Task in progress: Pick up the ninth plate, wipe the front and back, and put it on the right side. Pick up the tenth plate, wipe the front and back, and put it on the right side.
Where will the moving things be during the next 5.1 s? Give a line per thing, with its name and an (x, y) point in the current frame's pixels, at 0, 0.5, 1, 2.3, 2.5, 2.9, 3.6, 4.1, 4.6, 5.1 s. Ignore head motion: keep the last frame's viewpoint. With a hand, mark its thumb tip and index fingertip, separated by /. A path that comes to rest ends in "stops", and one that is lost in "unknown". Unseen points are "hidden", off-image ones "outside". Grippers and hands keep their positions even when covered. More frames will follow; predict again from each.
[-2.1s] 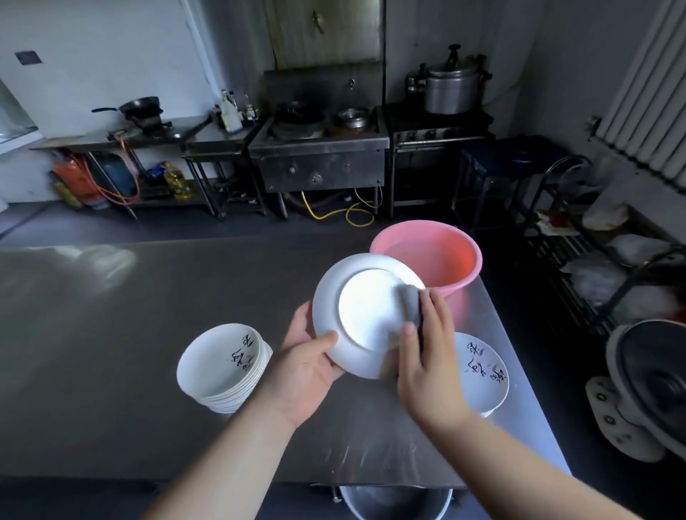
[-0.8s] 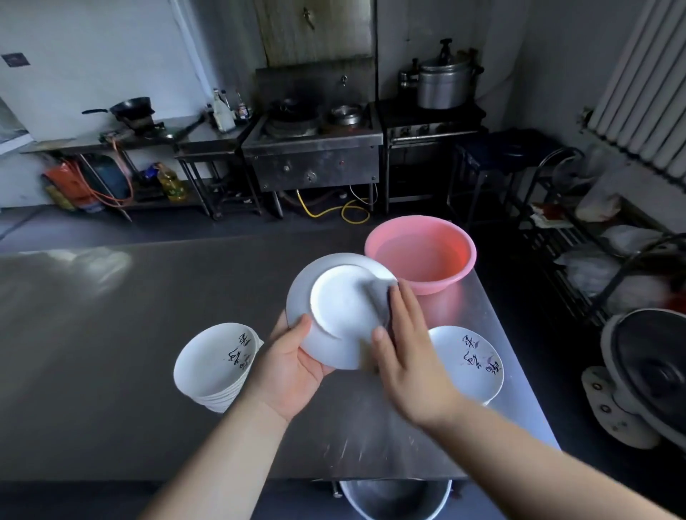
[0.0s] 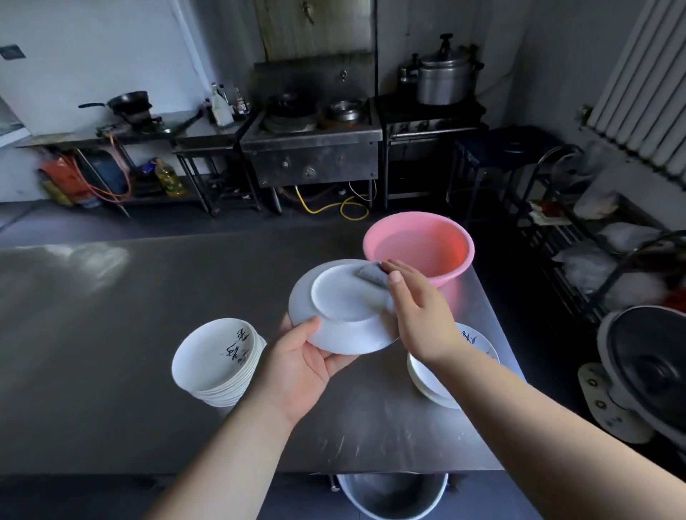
white plate with calligraphy: (345, 307) (339, 299) (347, 308) (460, 360) stops
white plate with calligraphy: (214, 355) (214, 355) (214, 355) (214, 355) (214, 355) (214, 355) (214, 355) (216, 353) (236, 347) (326, 381)
small gray cloth: (375, 276) (380, 291) (387, 270) (496, 346) (491, 346) (494, 345) (338, 330) (256, 346) (280, 343) (369, 377)
left hand: (324, 320)/(326, 291) (334, 318)/(328, 292) (328, 323)/(331, 292) (424, 344)/(416, 331) (422, 342)/(415, 327) (421, 346)/(411, 333) (249, 337)/(243, 343) (178, 365)/(173, 364) (199, 358)/(196, 352) (293, 395)/(290, 382)
right hand: (394, 275)/(384, 264) (362, 305)/(385, 283) (389, 272)/(385, 273) (506, 355)/(499, 346) (502, 354)/(497, 346) (490, 346)/(499, 345) (319, 335)/(336, 329) (241, 348)/(258, 348) (278, 342)/(284, 345) (364, 374)/(371, 380)

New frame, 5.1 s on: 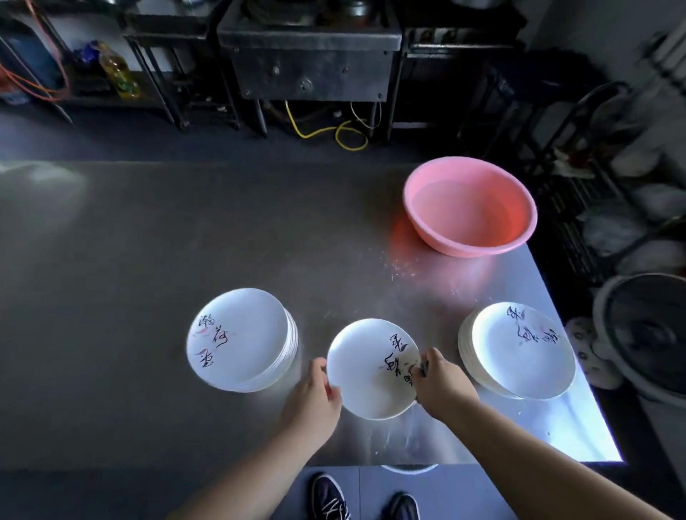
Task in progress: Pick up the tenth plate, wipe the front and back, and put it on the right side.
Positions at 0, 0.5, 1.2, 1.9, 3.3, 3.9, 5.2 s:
small gray cloth: (423, 367) (413, 348) (370, 347) (384, 351) (414, 337) (419, 363) (421, 349)
left hand: (334, 385)/(330, 370) (345, 391)/(331, 356) (349, 398)/(333, 359) (346, 401)/(334, 358) (350, 399)/(334, 358) (361, 421)/(358, 419) (362, 419)/(353, 398)
right hand: (418, 363)/(426, 370) (413, 348)/(417, 350) (348, 408)/(353, 361) (370, 409)/(370, 362) (391, 364)/(400, 329) (387, 399)/(403, 359) (393, 378)/(408, 344)

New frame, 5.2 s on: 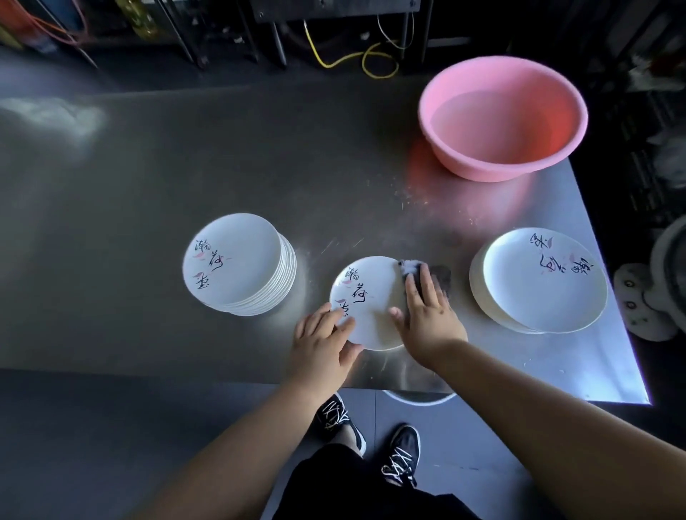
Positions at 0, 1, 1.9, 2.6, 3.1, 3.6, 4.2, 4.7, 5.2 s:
white plate with calligraphy: (376, 302) (375, 297) (379, 296) (407, 251) (457, 241) (471, 205) (399, 164) (333, 130) (283, 90)
small gray cloth: (424, 279) (418, 284) (424, 334) (502, 204) (464, 217) (495, 192) (456, 100) outside (370, 50)
left hand: (358, 345)/(350, 326) (361, 345)/(376, 331) (354, 293)/(335, 290) (357, 243)/(365, 223) (390, 235)/(405, 213) (391, 204)/(395, 178) (320, 167)/(331, 138) (261, 131)/(265, 97) (235, 117)/(216, 84)
right hand: (392, 306)/(413, 274) (397, 321)/(407, 294) (418, 290)/(431, 293) (507, 212)/(490, 195) (405, 349)/(423, 236) (433, 339)/(451, 210) (400, 216)/(430, 117) (395, 72)/outside (358, 106)/(386, 13)

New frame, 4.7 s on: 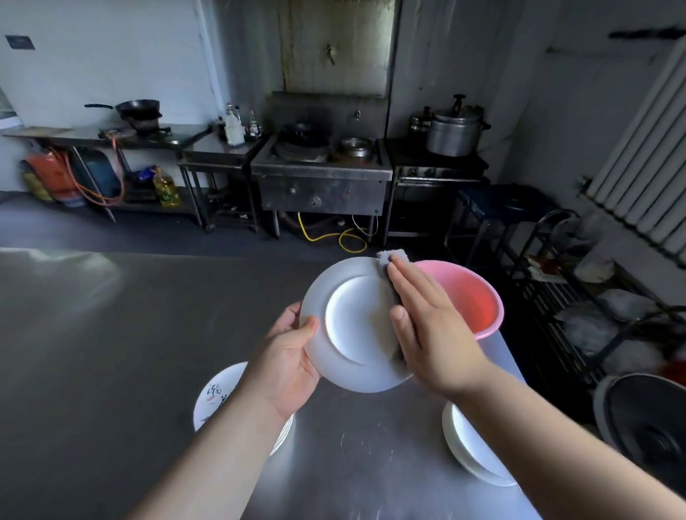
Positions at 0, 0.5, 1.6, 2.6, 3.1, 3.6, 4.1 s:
white plate with calligraphy: (361, 324) (333, 301) (357, 307) (369, 306) (373, 314) (386, 327) (380, 338)
small gray cloth: (392, 265) (382, 289) (410, 302) (420, 316) (411, 332) (438, 329) (426, 356)
left hand: (318, 319)/(324, 303) (303, 310)/(300, 296) (334, 320)/(332, 287) (361, 327)/(353, 285) (354, 339)/(344, 308) (367, 360)/(362, 301) (351, 343)/(357, 323)
right hand: (396, 303)/(396, 263) (376, 314)/(388, 274) (401, 325)/(414, 292) (403, 331)/(423, 295) (373, 371)/(417, 326) (429, 351)/(442, 312) (363, 388)/(414, 345)

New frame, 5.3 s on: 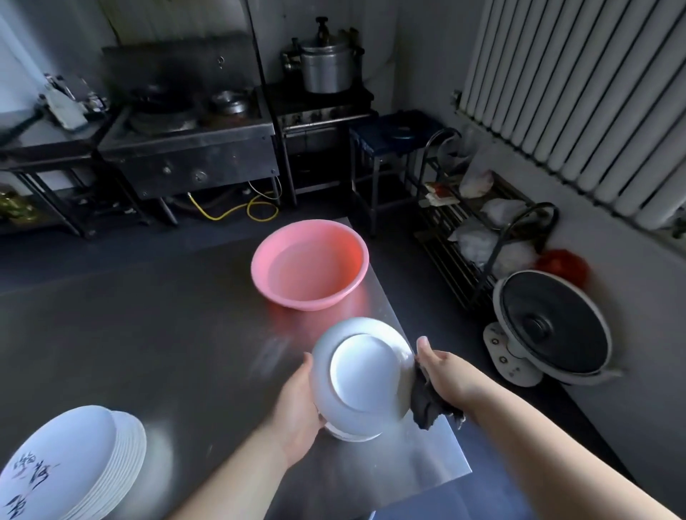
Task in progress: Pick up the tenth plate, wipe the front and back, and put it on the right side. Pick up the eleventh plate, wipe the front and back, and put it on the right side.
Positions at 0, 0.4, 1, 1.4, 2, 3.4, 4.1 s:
white plate with calligraphy: (54, 467) (54, 467) (54, 467) (54, 467) (54, 467) (222, 459) (225, 460)
small gray cloth: (430, 401) (408, 354) (387, 362) (364, 349) (155, 432) (269, 473) (232, 422)
left hand: (311, 355)/(341, 354) (334, 366)/(326, 372) (324, 390)/(313, 387) (304, 381)/(288, 363) (21, 498)/(7, 490) (188, 501)/(187, 467) (194, 499)/(188, 455)
right hand: (420, 339)/(419, 385) (401, 353)/(409, 360) (385, 362)/(384, 361) (354, 351)/(366, 351) (132, 437)/(156, 420) (266, 457)/(272, 458) (210, 459)/(223, 420)

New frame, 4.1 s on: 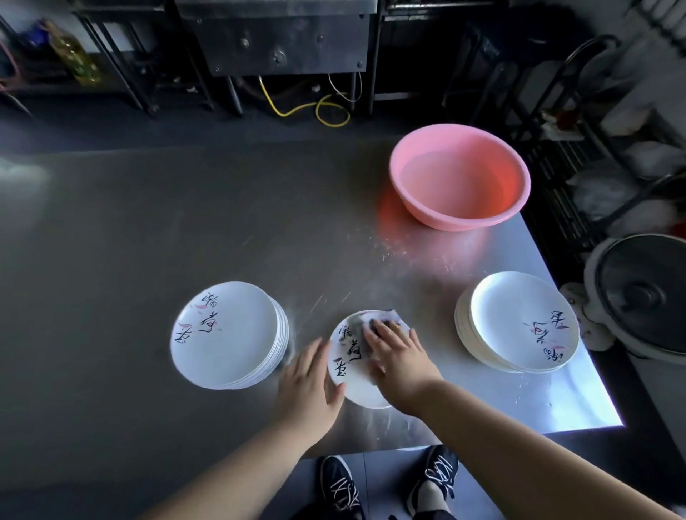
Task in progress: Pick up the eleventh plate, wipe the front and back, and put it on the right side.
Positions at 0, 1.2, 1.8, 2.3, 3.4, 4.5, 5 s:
white plate with calligraphy: (373, 359) (373, 355) (374, 359) (372, 362) (374, 356) (367, 364) (368, 382)
small gray cloth: (384, 326) (389, 336) (402, 359) (364, 314) (411, 366) (404, 355) (402, 355)
left hand: (342, 386)/(330, 347) (341, 385)/(333, 351) (336, 385)/(333, 352) (333, 387)/(332, 353) (343, 387)/(333, 355) (363, 413)/(358, 410) (371, 430)/(362, 389)
right hand: (369, 357)/(367, 322) (364, 392)/(380, 342) (391, 422)/(393, 370) (375, 362)/(358, 319) (384, 407)/(403, 362) (387, 395)/(395, 355) (397, 398)/(394, 355)

